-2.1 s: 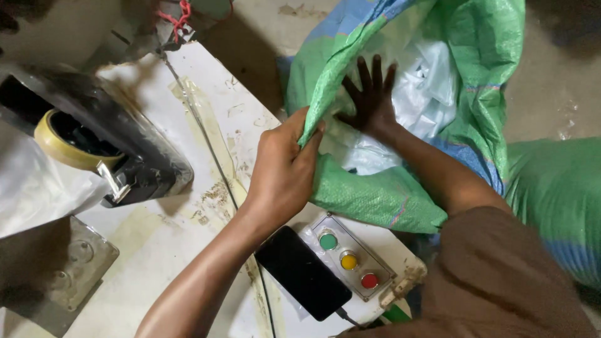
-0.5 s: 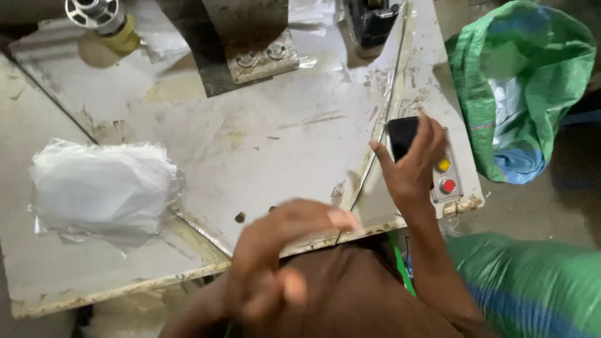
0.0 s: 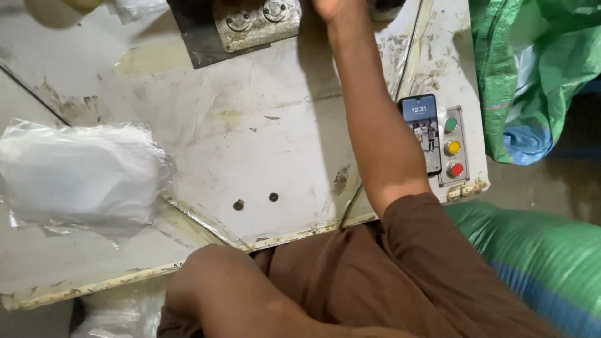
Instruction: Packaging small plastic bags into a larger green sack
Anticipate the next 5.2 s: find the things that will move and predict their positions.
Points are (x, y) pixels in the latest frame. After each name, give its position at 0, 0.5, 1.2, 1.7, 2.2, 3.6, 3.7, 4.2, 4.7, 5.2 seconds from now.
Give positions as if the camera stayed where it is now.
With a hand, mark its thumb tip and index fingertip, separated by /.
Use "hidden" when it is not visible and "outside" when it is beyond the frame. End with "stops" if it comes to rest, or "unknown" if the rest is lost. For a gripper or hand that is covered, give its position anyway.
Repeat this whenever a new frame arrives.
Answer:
bundle of small plastic bags: (139, 9) outside outside (274, 117) (251, 173) (257, 201) (259, 204) (254, 208) (233, 209) (175, 174)
bundle of small plastic bags: hidden hidden (480, 3) (417, 136) (349, 131) (313, 151) (315, 155) (318, 161) (309, 148) (337, 108)

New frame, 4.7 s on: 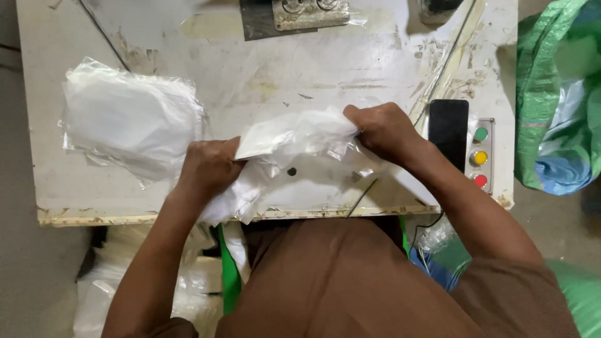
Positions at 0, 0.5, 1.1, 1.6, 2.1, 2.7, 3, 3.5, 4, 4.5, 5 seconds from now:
bundle of small plastic bags: (242, 174) (198, 130) (265, 111) (308, 141) (332, 199) (311, 215) (314, 227) (311, 153) (328, 148) (275, 178) (285, 168)
bundle of small plastic bags: (324, 134) (357, 100) (365, 97) stops
single clear plastic wrapper bag: hidden hidden hidden hidden hidden hidden hidden hidden (123, 129) (190, 161) (260, 129)
left hand: (247, 148)/(230, 154) (181, 133)/(169, 147) (265, 122)/(264, 106) (320, 130)/(310, 125) (299, 193)/(293, 182) (286, 222)/(305, 226) (304, 237)/(299, 201) (289, 158)/(276, 134) (210, 141)/(190, 123) (218, 160)/(227, 157) (266, 169)/(246, 137)
right hand: (352, 120)/(356, 120) (370, 84)/(375, 93) (491, 142)/(494, 127) (359, 172)/(361, 112) (351, 185)/(327, 175) (328, 226)/(306, 198) (328, 203)/(303, 210) (328, 160)/(333, 157) (330, 153)/(331, 138) (279, 180)/(272, 166) (292, 169)/(289, 152)

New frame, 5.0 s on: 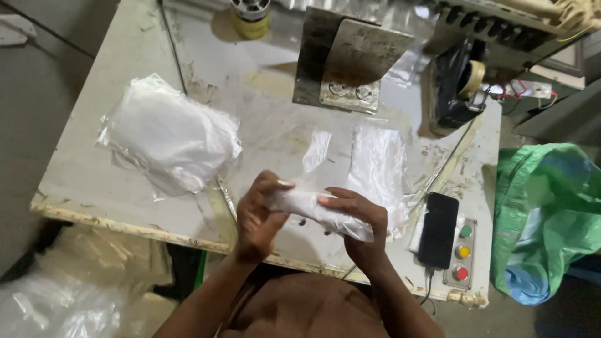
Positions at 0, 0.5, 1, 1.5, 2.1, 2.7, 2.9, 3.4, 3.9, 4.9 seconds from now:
bundle of small plastic bags: (317, 211) (314, 176) (302, 198) (307, 200) (306, 217) (317, 249) (316, 250) (312, 171) (310, 195) (336, 230)
single clear plastic wrapper bag: (305, 174) (314, 176) (302, 198) (307, 200) (306, 213) (317, 249) (316, 250) (312, 171) (310, 195) (336, 230)
left hand: (301, 208)/(292, 177) (327, 209)/(338, 201) (316, 208)/(305, 179) (313, 208)/(311, 178) (308, 223)/(290, 181) (319, 238)/(318, 221) (319, 234)/(321, 213) (305, 187)/(319, 173) (308, 215)/(321, 201) (339, 222)/(340, 207)
right hand: (322, 214)/(323, 199) (335, 197)/(328, 192) (318, 188)/(315, 184) (297, 226)/(308, 186) (317, 213)/(319, 189) (332, 235)/(329, 226) (330, 231)/(326, 226) (436, 130)/(449, 109) (485, 86)/(470, 94) (369, 207)/(393, 183)

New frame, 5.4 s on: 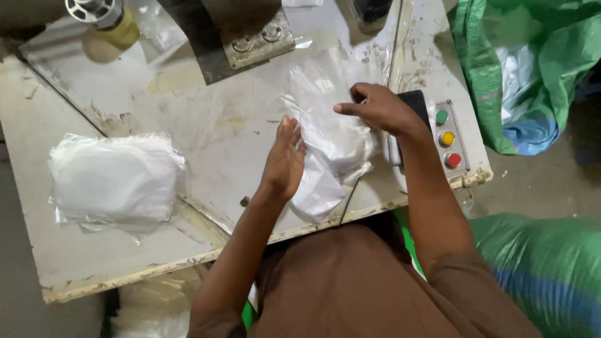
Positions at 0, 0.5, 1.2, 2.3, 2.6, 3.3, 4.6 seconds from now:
bundle of small plastic bags: (329, 122) (316, 105) (305, 245) (291, 182) (287, 213) (303, 135) (266, 173)
single clear plastic wrapper bag: hidden hidden hidden hidden (116, 181) (133, 191) (228, 162)
left hand: (288, 118)/(292, 111) (303, 151)/(286, 145) (279, 257)/(298, 255) (253, 195)/(233, 174) (176, 186)/(159, 185) (164, 197)/(162, 193) (226, 185)/(221, 173)
right hand: (335, 110)/(360, 109) (332, 150)/(319, 131) (318, 241)/(293, 221) (284, 203)/(283, 183) (280, 216)/(269, 207) (286, 153)/(291, 135) (274, 173)/(260, 167)

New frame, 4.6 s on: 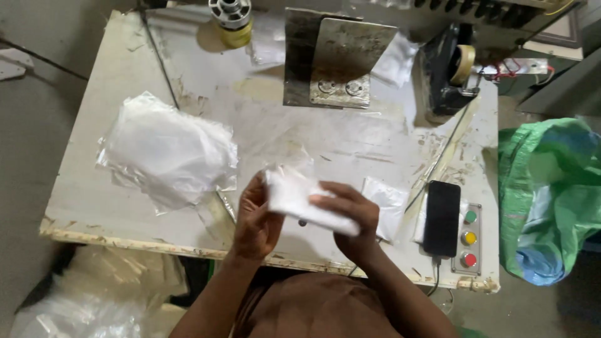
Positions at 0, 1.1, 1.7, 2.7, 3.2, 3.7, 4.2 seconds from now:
bundle of small plastic bags: (308, 200) (312, 210) (306, 205) (326, 251) (337, 197) (327, 184) (344, 191)
single clear plastic wrapper bag: (293, 178) (312, 210) (306, 205) (326, 251) (337, 197) (327, 184) (344, 191)
left hand: (278, 197)/(278, 185) (317, 219)/(309, 187) (312, 222)/(305, 189) (318, 235)/(315, 228) (328, 202)/(335, 195) (320, 202)/(331, 192) (339, 214)/(348, 206)
right hand: (334, 205)/(321, 194) (321, 202)/(314, 204) (303, 234)/(307, 195) (331, 231)/(326, 224) (347, 195)/(350, 183) (466, 75)/(451, 91) (418, 150)/(412, 151)

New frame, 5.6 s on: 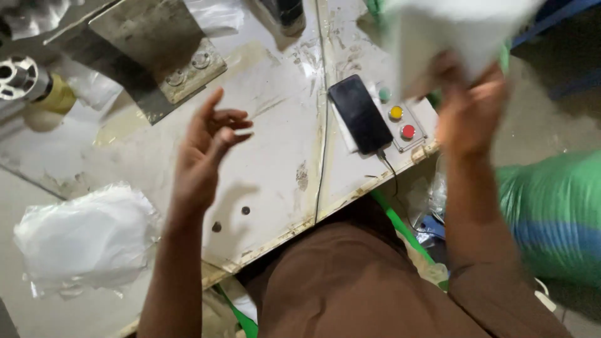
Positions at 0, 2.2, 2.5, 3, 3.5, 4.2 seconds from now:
left hand: (232, 132)/(220, 92) (387, 290)/(410, 262) (238, 138)/(240, 132) (245, 134)/(248, 126) (245, 138)/(250, 132) (243, 144)/(244, 137)
right hand: (441, 62)/(456, 42) outside (245, 20)/(262, 36) outside outside/(226, 4) outside/(231, 8)

